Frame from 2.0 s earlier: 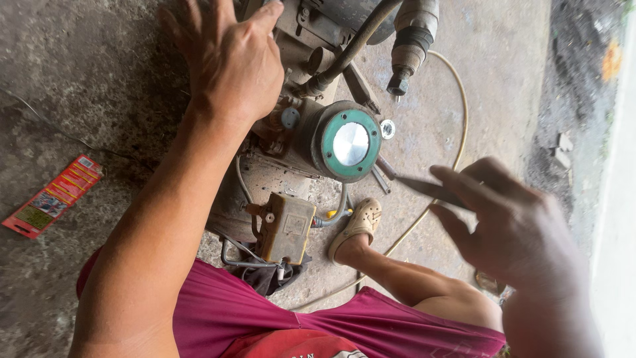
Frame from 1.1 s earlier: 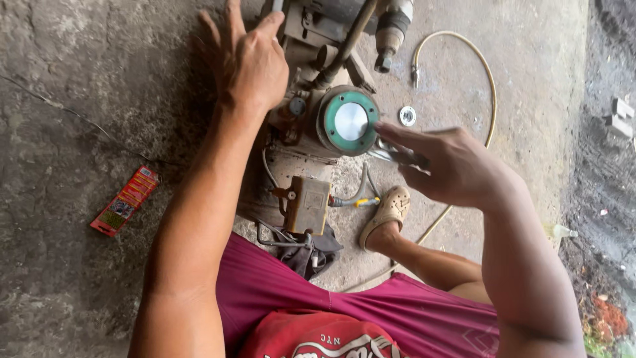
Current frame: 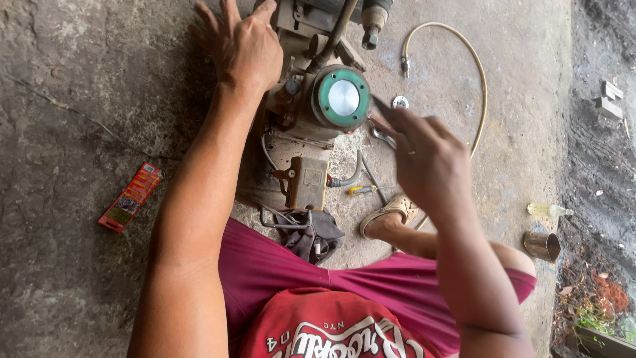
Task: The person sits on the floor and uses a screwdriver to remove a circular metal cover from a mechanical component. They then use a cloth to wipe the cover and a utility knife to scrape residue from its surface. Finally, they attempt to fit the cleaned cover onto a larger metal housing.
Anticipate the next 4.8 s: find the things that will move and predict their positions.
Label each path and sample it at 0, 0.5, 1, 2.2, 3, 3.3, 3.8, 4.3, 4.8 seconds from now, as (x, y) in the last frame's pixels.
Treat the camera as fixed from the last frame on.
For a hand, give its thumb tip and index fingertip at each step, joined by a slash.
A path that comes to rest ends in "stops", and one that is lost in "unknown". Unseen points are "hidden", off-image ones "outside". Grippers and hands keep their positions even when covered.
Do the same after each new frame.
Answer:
flat steel knife blade: (386, 111) (452, 126) (431, 93) (401, 98) (393, 100) (391, 105) (392, 97) (387, 100) (374, 114)
round slotted metal plate with green gasket: (399, 102) (399, 102) (399, 102) (339, 145) (343, 147) (341, 146) (340, 146) (339, 148) (333, 202)
left hand: (263, 28)/(269, 2) (344, 103)/(338, 57) unknown
right hand: (397, 133)/(395, 109) (451, 131)/(447, 117) (423, 104)/(430, 94) (398, 109)/(395, 100) (389, 111)/(388, 105) (390, 111)/(387, 105) (389, 108)/(386, 103) (393, 105)/(390, 101) (380, 114)/(377, 114)

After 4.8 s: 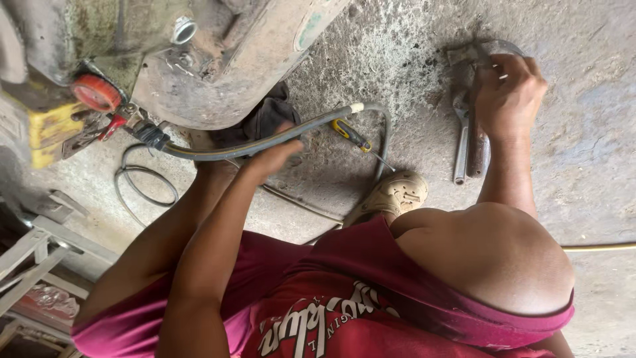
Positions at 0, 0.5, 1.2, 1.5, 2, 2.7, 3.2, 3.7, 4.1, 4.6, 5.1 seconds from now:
flat steel knife blade: (484, 58) (547, 57) (567, 78) (578, 90) (578, 90) (578, 90) (578, 90) (578, 90) (578, 90) (578, 90) (564, 77)
round slotted metal plate with green gasket: (312, 124) (266, 165) (425, 31) (398, 23) (396, 21) (392, 18) (394, 10) (389, 24) (383, 48) (385, 50) (388, 54)
dark grey cloth: (260, 121) (275, 130) (532, 77) (606, 40) (478, 25) (625, 58) (520, 52) (527, 62) (517, 68) (587, 42) outside
left hand: (306, 141)/(297, 127) (283, 142)/(278, 157) outside/(479, 10) outside outside outside outside outside outside/(432, 6) outside/(439, 4) (397, 2)/(434, 11)
right hand: (502, 67)/(497, 62) (553, 75)/(548, 63) (577, 102)/(573, 80) (491, 112)/(488, 58) (404, 83)/(409, 32) (574, 60)/(561, 20) (416, 81)/(425, 32) (411, 82)/(420, 29) (470, 56)/(485, 28) (439, 89)/(450, 73) outside

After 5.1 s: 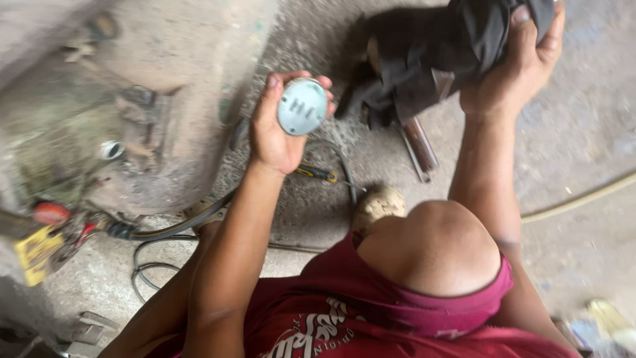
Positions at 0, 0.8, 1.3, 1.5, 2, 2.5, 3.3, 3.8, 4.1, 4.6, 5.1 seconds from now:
flat steel knife blade: (448, 74) (424, 66) (418, 42) (425, 59) (349, 147) (385, 140) (395, 133) (386, 132) (388, 130) (380, 131) (383, 127)
round slotted metal plate with green gasket: (302, 106) (314, 123) (334, 110) (326, 124) (307, 143) (306, 137) (295, 126) (293, 122) stops
dark grey cloth: (442, 55) (367, 68) stops
left hand: (271, 77)/(303, 72) (316, 118)/(314, 101) (335, 106)/(335, 86) (328, 126)/(323, 101) (314, 160)/(304, 140) (319, 152)/(308, 132) (318, 133)/(305, 120) (317, 130)/(304, 118) (317, 129)/(305, 119) (319, 125)/(304, 114) (313, 125)/(301, 115)
right hand: (490, 26)/(506, 4) (431, 68)/(433, 66) (435, 38)/(430, 37) (439, 65)/(431, 60) (364, 155)/(344, 141) (364, 154)/(333, 130) (358, 144)/(328, 116) (355, 147)/(326, 115) (354, 145)/(326, 114) (352, 138)/(325, 108) (350, 138)/(321, 109)

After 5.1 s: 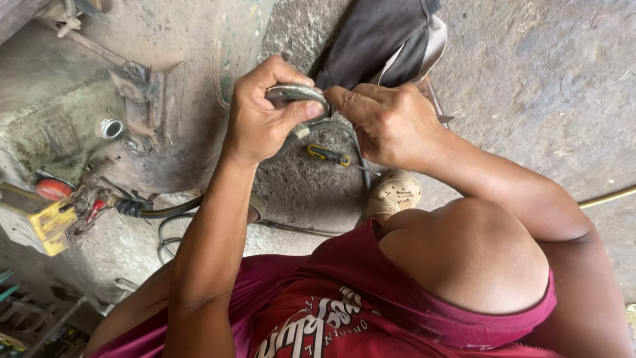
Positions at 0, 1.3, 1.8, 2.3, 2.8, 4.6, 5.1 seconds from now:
flat steel knife blade: (393, 109) (457, 114) (425, 113) (408, 115) (397, 118) (459, 71) (435, 33)
round slotted metal plate with green gasket: (297, 97) (297, 101) (299, 100) (300, 96) (301, 101) (311, 108) (317, 102)
left hand: (320, 106)/(307, 95) (321, 111)/(306, 96) (324, 106)/(311, 97) (325, 102)/(313, 94) (324, 107)/(313, 101) (333, 126)/(299, 74) (342, 112)/(314, 78)
right hand: (361, 121)/(329, 88) (366, 130)/(338, 83) (368, 124)/(332, 87) (362, 121)/(332, 86) (367, 123)/(333, 96) (456, 11)/(451, 14) (335, 178)/(330, 145)

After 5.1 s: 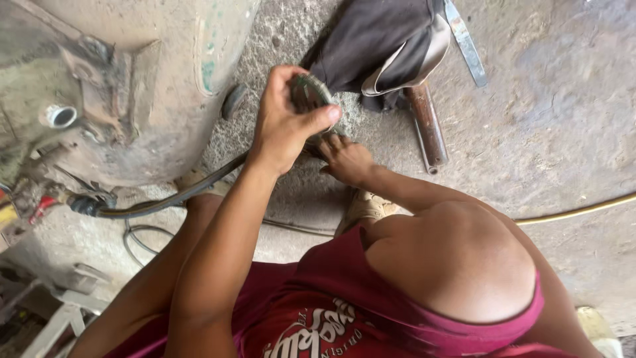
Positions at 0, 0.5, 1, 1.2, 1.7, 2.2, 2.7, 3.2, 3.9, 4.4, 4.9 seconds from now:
round slotted metal plate with green gasket: (312, 97) (351, 47) (382, 39) (406, 52) (396, 43) (386, 51) (392, 67) (416, 99) (414, 104) (409, 109) (413, 120)
dark grey cloth: (378, 48) (378, 48) (430, 60) (452, 72) stops
yellow and black screwdriver: (318, 150) (429, 125) (448, 69) (491, 97) (455, 145) (496, 159) (465, 132) (496, 133) (496, 136) (490, 135) (464, 128)
claw hammer with brown handle: (423, 114) (423, 114) (406, 125) (424, 141) (436, 168) (493, 144) (506, 149) stops
left hand: (339, 111)/(309, 70) (349, 47)/(343, 31) (382, 30)/(381, 15) (403, 38)/(407, 26) (389, 44)/(387, 28) (376, 62)/(377, 31) (378, 79)/(379, 47) (395, 105)/(403, 80) (388, 109)/(398, 86) (385, 110)/(392, 92) (399, 147)/(424, 95)
right hand: (321, 175)/(318, 140) (420, 142)/(413, 125) (447, 87)/(459, 80) (471, 112)/(494, 105) (430, 151)/(463, 131) (479, 151)/(503, 153) (430, 115)/(447, 102) (433, 114)/(440, 104) (433, 120)/(441, 109) (429, 123)/(437, 113) (426, 130)/(434, 125)

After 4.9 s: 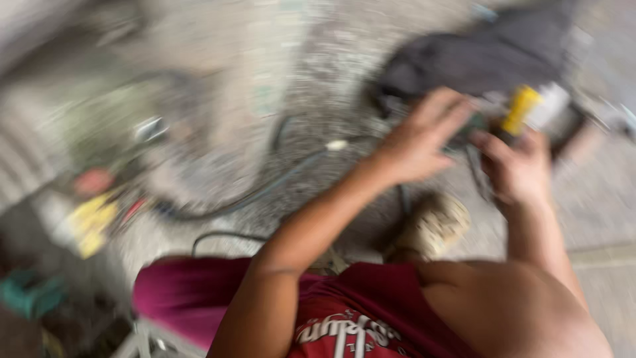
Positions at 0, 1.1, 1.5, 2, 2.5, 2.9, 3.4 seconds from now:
round slotted metal plate with green gasket: (463, 129) (404, 125) (420, 138) (419, 113) (431, 101) (454, 115) (462, 112)
yellow and black screwdriver: (519, 114) (498, 130) (493, 132) (510, 97) (539, 106) (514, 106) (525, 117)
left hand: (451, 160)/(472, 102) (375, 152)/(427, 93) (386, 159)/(441, 111) (405, 143)/(428, 81) (436, 130)/(439, 67) (443, 139)/(483, 90) (441, 122)/(452, 103)
right hand: (479, 138)/(489, 132) (457, 147)/(459, 130) (448, 155)/(451, 137) (484, 110)/(506, 97) (499, 114)/(504, 103) (474, 120)/(479, 110) (485, 127)/(491, 115)

